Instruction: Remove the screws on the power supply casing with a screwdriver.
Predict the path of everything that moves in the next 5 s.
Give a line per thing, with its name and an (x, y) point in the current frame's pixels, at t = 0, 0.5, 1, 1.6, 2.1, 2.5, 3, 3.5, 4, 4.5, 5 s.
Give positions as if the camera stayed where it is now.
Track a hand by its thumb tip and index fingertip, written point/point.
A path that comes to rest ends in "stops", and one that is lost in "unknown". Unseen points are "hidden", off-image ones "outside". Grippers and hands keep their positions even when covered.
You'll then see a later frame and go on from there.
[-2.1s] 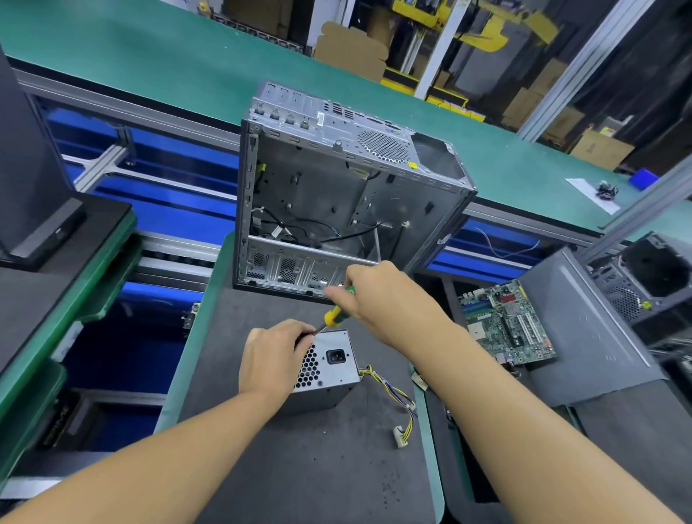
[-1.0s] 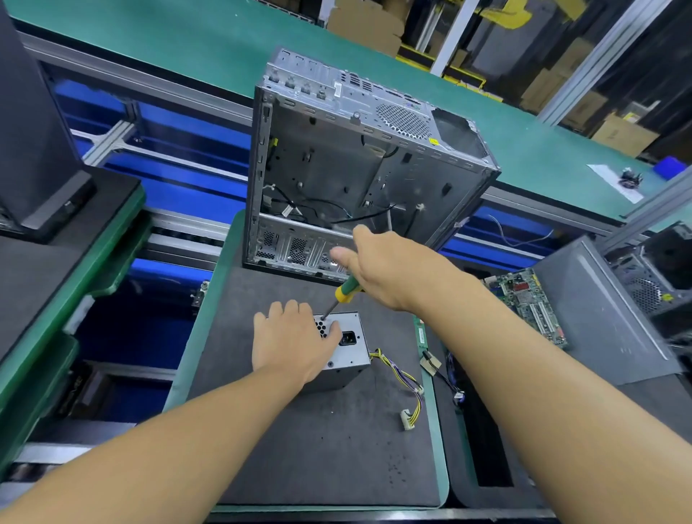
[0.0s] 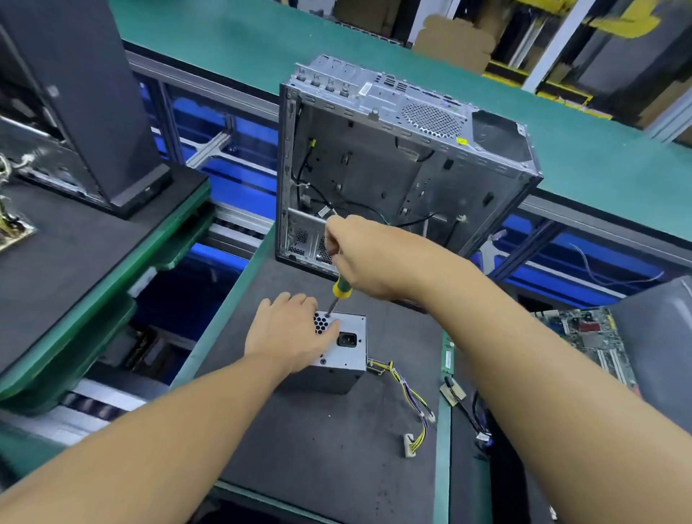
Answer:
right hand: (342, 257)/(336, 254) (346, 265)/(331, 256) (336, 263)/(337, 252) (316, 226)/(344, 234) (330, 231)/(359, 235) (324, 232)/(355, 232) (330, 240)/(341, 238) (328, 257)/(321, 251) (322, 249)/(330, 242) (335, 231)/(336, 227) (330, 239)/(325, 232)

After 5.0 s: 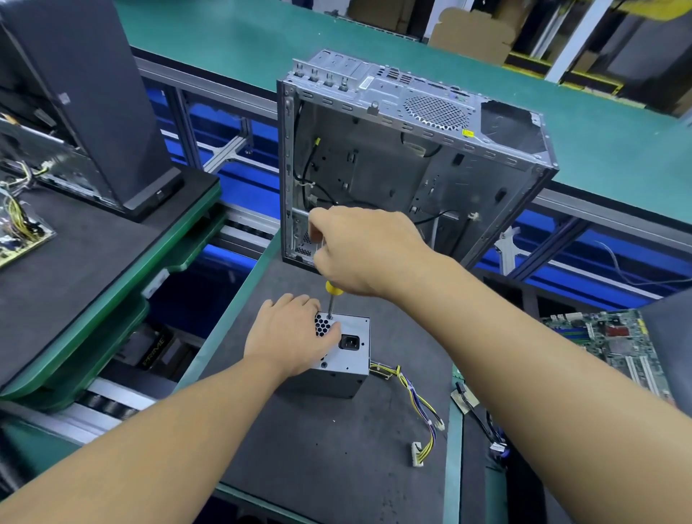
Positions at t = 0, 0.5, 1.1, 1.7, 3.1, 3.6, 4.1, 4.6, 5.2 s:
left hand: (334, 320)/(315, 319) (335, 319)/(316, 318) (334, 320)/(315, 319) (335, 319)/(315, 320) (334, 319)/(316, 317) (334, 319)/(315, 316) (333, 319)/(315, 318) (333, 319)/(315, 319) (333, 320)/(327, 311)
right hand: (327, 240)/(322, 232) (321, 244)/(328, 239) (339, 239)/(338, 239) (333, 265)/(337, 250) (320, 239)/(338, 237) (321, 235)/(336, 235) (328, 255)/(310, 244) (322, 253)/(318, 242) (319, 231)/(328, 230)

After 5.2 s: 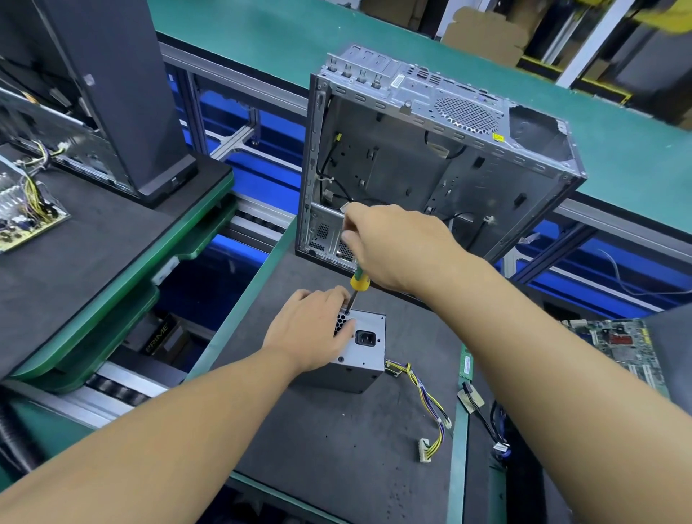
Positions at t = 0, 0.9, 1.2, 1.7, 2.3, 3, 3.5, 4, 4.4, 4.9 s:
green and yellow screwdriver: (360, 280) (364, 280) (422, 268) (662, 440) (683, 458) (373, 298) (368, 309) (371, 312) (358, 317) (352, 330)
left hand: (350, 316)/(344, 307) (350, 304)/(348, 306) (391, 313)/(388, 309) (492, 466)/(497, 480) (514, 439)/(505, 437) (331, 326)/(357, 340) (348, 360)/(352, 356) (350, 355)/(352, 354) (345, 359)/(356, 351) (325, 307)/(322, 302)
right hand: (348, 227)/(355, 227) (369, 256)/(366, 241) (431, 241)/(428, 231) (686, 414)/(685, 409) (689, 433)/(686, 421) (368, 275)/(371, 268) (370, 279)/(376, 275) (374, 282)/(381, 278) (352, 300)/(362, 291) (348, 306)/(360, 305)

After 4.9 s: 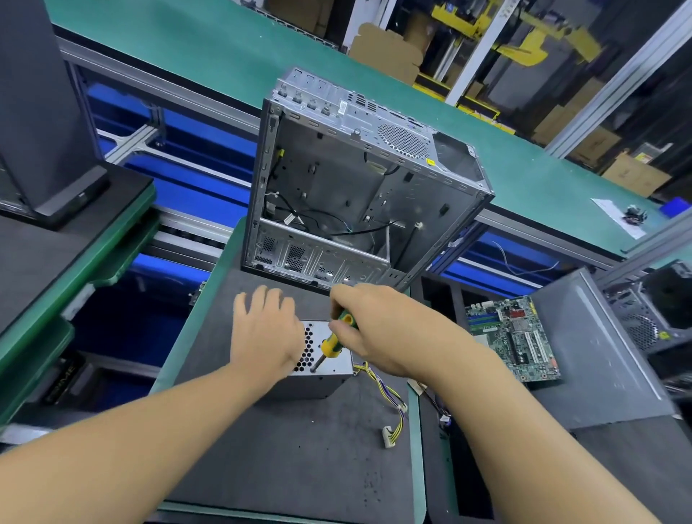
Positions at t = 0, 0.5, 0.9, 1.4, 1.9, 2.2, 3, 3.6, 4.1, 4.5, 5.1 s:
left hand: (288, 322)/(284, 317) (286, 320)/(287, 331) (286, 322)/(285, 335) (291, 314)/(287, 330) (294, 312)/(289, 330) (291, 313)/(288, 329) (293, 313)/(289, 329) (294, 314)/(288, 330) (293, 314)/(287, 331) (287, 322)/(287, 334) (293, 318)/(287, 338)
right hand: (329, 321)/(338, 318) (334, 317)/(340, 309) (335, 320)/(348, 310) (340, 319)/(334, 316) (346, 324)/(331, 325) (335, 316)/(347, 315) (322, 311)/(340, 305) (325, 305)/(350, 310) (333, 308)/(353, 310) (336, 325)/(339, 321) (332, 306)/(348, 304)

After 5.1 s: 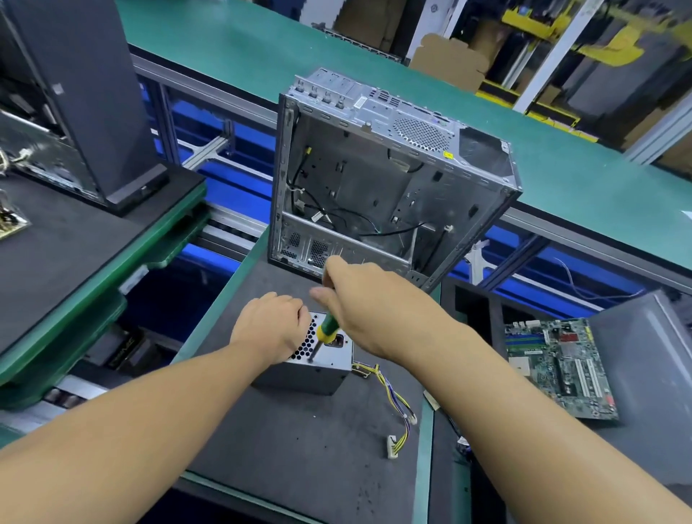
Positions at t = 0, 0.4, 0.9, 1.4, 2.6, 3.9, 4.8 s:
green and yellow screwdriver: (328, 330) (328, 334) (321, 337) (327, 315) (322, 331) (333, 300) (336, 309)
right hand: (315, 290)/(335, 291) (314, 288)/(328, 286) (327, 310)/(321, 304) (325, 306)/(320, 295) (320, 275)/(319, 277) (318, 291)/(324, 278) (316, 285)/(318, 259)

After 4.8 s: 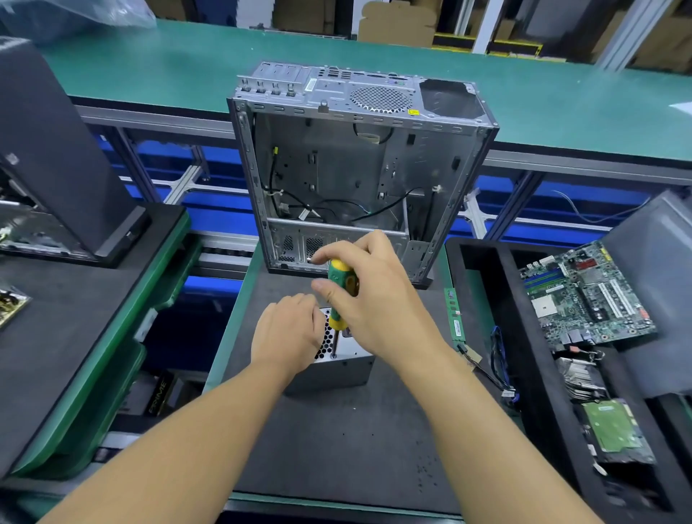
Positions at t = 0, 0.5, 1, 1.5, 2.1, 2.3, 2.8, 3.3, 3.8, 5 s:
green and yellow screwdriver: (341, 297) (347, 298) (339, 297) (339, 293) (336, 290) (339, 287) (334, 289) (339, 294) (344, 311) (581, 303)
left hand: (309, 309)/(308, 323) (310, 308)/(308, 322) (309, 312)/(308, 323) (309, 310)/(309, 324) (311, 307)/(310, 322) (314, 306)/(310, 321) (313, 304)/(311, 316) (317, 352)/(334, 340) (340, 351)/(334, 351) (488, 349)/(490, 357)
right hand: (314, 279)/(310, 252) (317, 281)/(326, 263) (315, 275)/(318, 266) (313, 271)/(319, 265) (314, 260)/(312, 260) (330, 266)/(315, 239) (326, 271)/(312, 235) (327, 278)/(308, 241) (321, 294)/(326, 295) (557, 271)/(567, 263)

